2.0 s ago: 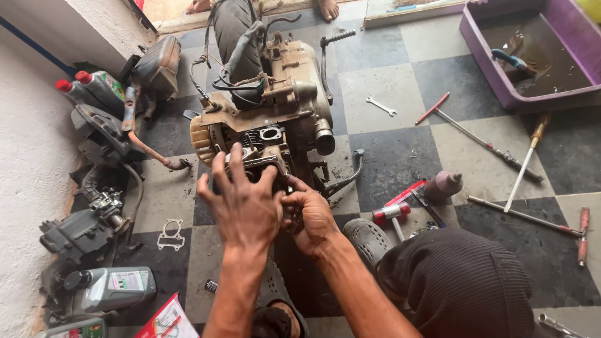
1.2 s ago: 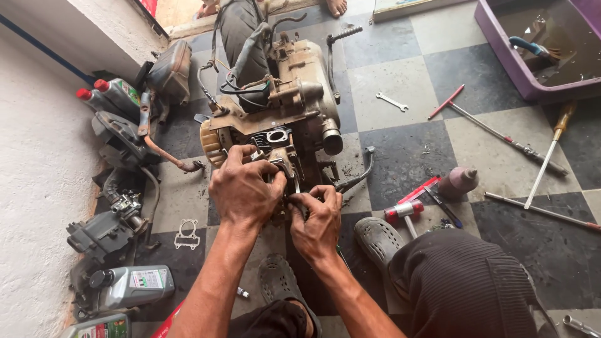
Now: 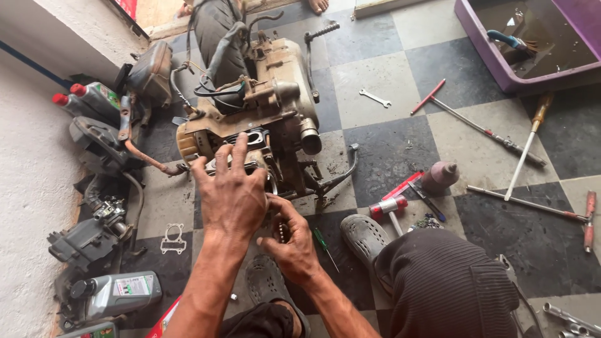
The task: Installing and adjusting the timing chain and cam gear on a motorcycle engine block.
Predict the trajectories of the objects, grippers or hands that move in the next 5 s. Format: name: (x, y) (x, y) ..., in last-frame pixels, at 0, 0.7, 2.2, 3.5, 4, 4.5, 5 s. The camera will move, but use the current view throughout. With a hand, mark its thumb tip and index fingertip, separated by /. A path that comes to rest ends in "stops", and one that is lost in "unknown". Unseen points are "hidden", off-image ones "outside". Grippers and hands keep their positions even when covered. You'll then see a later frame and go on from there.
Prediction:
round toothed cam gear: (281, 231) (282, 238) (288, 230) (276, 213) (269, 207) (270, 196) (264, 191)
metal timing chain: hidden hidden hidden hidden (272, 190) (269, 189) (254, 190)
left hand: (255, 176)/(258, 181) (255, 187)/(248, 189) (256, 194)/(248, 187) (266, 199)/(259, 183) (267, 205)/(239, 190) (264, 201)/(215, 183) (259, 199)/(205, 189)
right hand: (261, 244)/(261, 201) (264, 245)/(266, 210) (308, 228)/(294, 207) (283, 217)/(273, 220) (279, 214)/(281, 219) (270, 214)/(272, 204) (266, 216)/(268, 196)

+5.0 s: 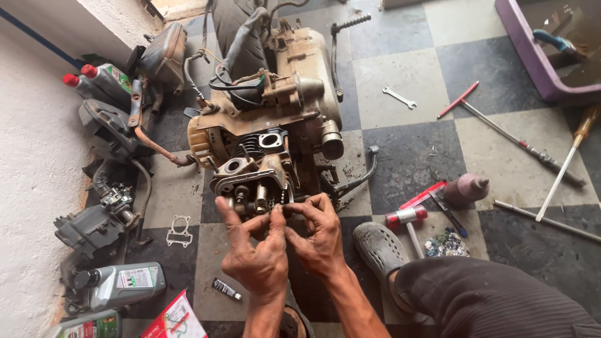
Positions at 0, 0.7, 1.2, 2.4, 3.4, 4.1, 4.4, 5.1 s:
left hand: (279, 210)/(218, 198) (274, 202)/(202, 185) (291, 215)/(226, 210) (294, 222)/(250, 203) (293, 240)/(236, 217) (286, 215)/(226, 203) stops
right hand: (283, 227)/(286, 204) (285, 216)/(289, 193) (286, 224)/(285, 194) (292, 224)/(286, 196) (290, 247)/(282, 199) (295, 255)/(280, 203) (289, 235)/(299, 200) (303, 222)/(307, 203)

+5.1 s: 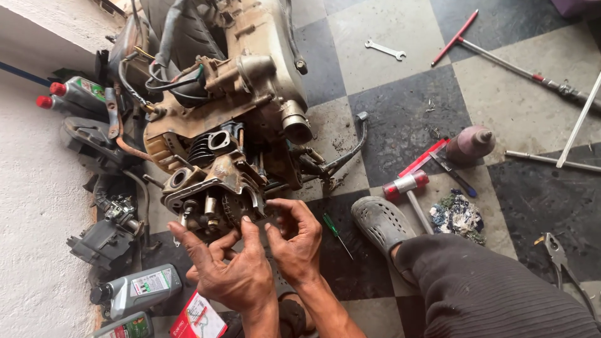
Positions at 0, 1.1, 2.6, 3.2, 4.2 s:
metal timing chain: (230, 208) (222, 209) hidden hidden (223, 225)
left hand: (247, 221)/(170, 224) (217, 249)/(161, 247) (216, 273)/(211, 262) (230, 265)/(226, 254) (252, 257)/(201, 202)
right hand: (268, 224)/(269, 204) (243, 220)/(241, 196) (252, 220)/(228, 193) (250, 221)/(224, 197) (265, 231)/(257, 217)

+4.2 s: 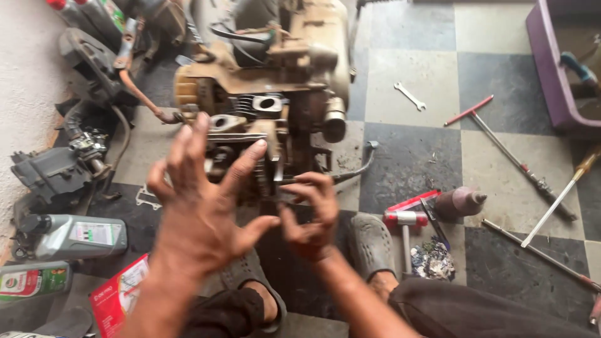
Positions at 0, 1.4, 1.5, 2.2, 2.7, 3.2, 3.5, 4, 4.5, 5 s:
round toothed cam gear: (267, 178) (267, 175) (268, 178) (267, 178) (260, 190) (258, 198) (259, 191) (257, 184) stops
metal timing chain: (262, 178) (261, 180) (260, 183) (259, 183) (254, 193) (253, 188) (252, 185) (251, 180) stops
tan finned flywheel fan: (187, 92) (187, 92) (187, 92) (187, 92) (187, 92) (187, 92) (187, 92) (187, 92) (181, 116) (189, 107)
left hand: (270, 222)/(260, 145) (282, 194)/(267, 147) (278, 194)/(269, 150) (275, 181)/(265, 154) (262, 198)/(256, 161) (260, 208)/(253, 166) (268, 214)/(251, 163) (138, 72)/(161, 94) (168, 87)/(130, 81) (176, 77)/(180, 101)
right hand: (286, 203)/(288, 185) (304, 198)/(308, 182) (305, 194)/(309, 178) (304, 187)/(307, 172) (311, 191)/(315, 178) (292, 216)/(295, 202) (293, 215)/(294, 200) (259, 198)/(266, 185) (248, 200)/(260, 188) (253, 201)/(264, 188)

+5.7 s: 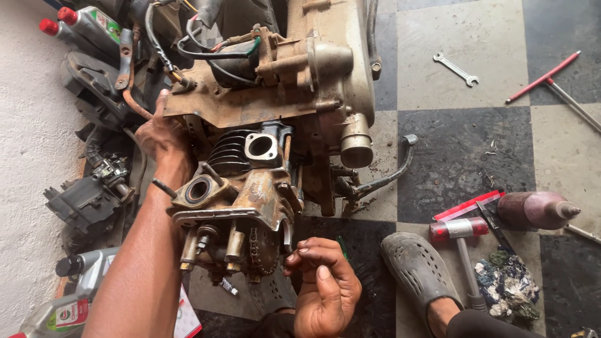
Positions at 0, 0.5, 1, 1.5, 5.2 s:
left hand: (164, 91)/(179, 121) (165, 90)/(184, 116) (164, 87)/(184, 115) (162, 99)/(176, 121) (188, 237)/(179, 209)
right hand: (321, 272)/(305, 254) (311, 271)/(299, 253) (309, 270)/(301, 251) (276, 253)/(286, 233) unknown

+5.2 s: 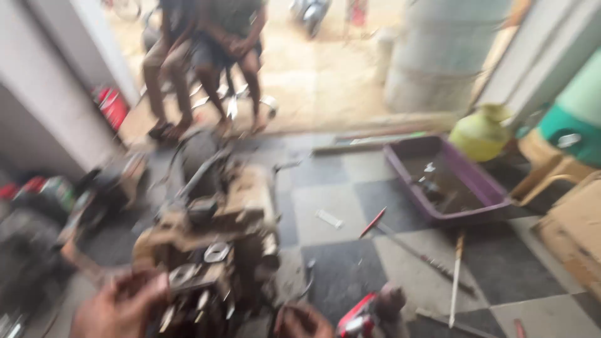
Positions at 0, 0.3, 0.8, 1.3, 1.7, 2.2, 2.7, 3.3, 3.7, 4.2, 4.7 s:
round toothed cam gear: hidden (216, 308) (225, 306) (225, 304) (226, 302) (226, 301) (226, 305) stops
left hand: (162, 285)/(154, 274) (146, 307)/(138, 289) (130, 301)/(144, 297) (173, 266)/(177, 277) (172, 269)/(167, 282) (181, 277)/(159, 287) (182, 283)/(157, 293) (135, 284)/(114, 297) (156, 284)/(137, 294) (166, 302)/(151, 307) (168, 303)/(152, 307)

